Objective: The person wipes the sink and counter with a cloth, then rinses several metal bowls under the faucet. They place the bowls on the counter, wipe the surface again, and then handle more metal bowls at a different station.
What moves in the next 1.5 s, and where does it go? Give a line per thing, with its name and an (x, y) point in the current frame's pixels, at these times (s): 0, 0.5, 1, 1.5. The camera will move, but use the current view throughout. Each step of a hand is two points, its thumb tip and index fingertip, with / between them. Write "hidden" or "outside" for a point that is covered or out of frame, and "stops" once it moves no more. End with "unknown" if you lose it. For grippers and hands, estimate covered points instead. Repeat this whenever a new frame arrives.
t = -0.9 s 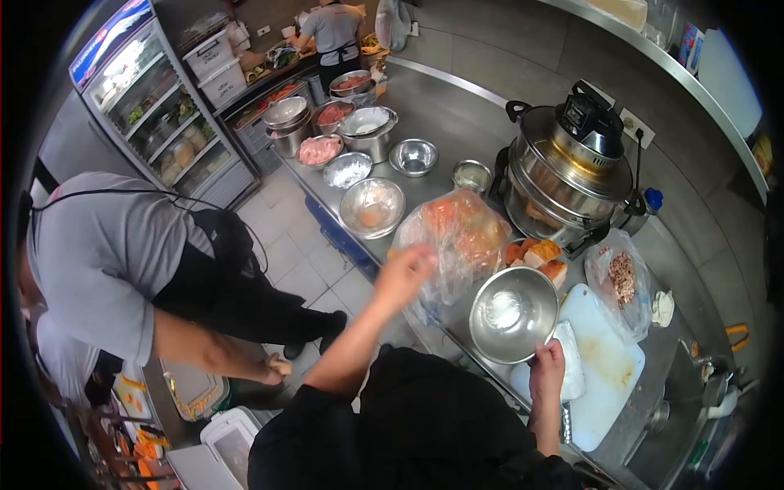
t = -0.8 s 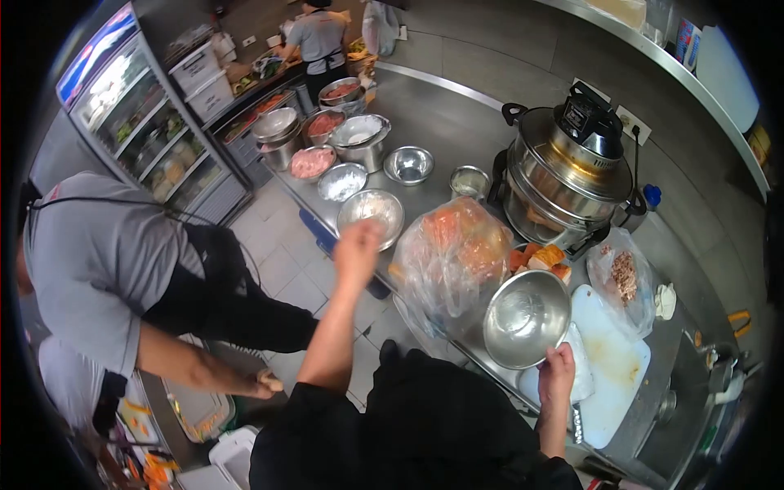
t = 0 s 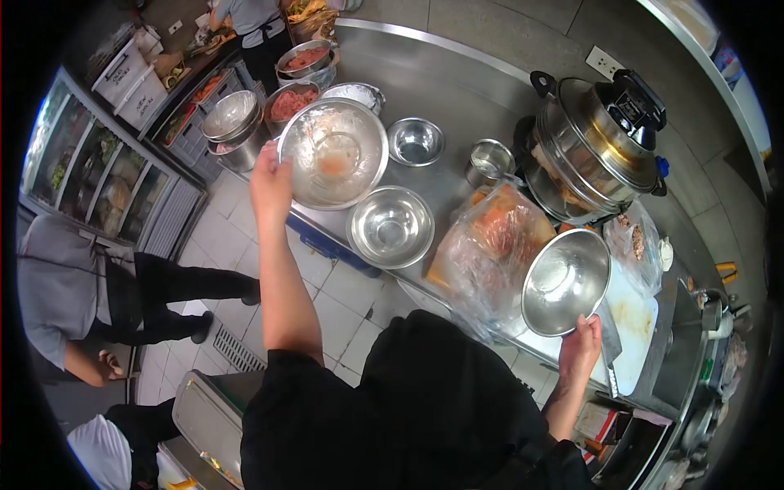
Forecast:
clean steel bowl: (566, 282) (551, 273) (471, 265) (490, 270)
steel bowl with orange residue: (332, 153) (330, 159) (314, 86) (322, 142)
left hand: (287, 156)/(282, 149) (291, 171)/(287, 168) (284, 102)/(286, 101) (286, 151)/(287, 150)
right hand: (582, 315)/(586, 320) (574, 306)/(577, 312) (516, 286)/(521, 294) (525, 296)/(530, 301)

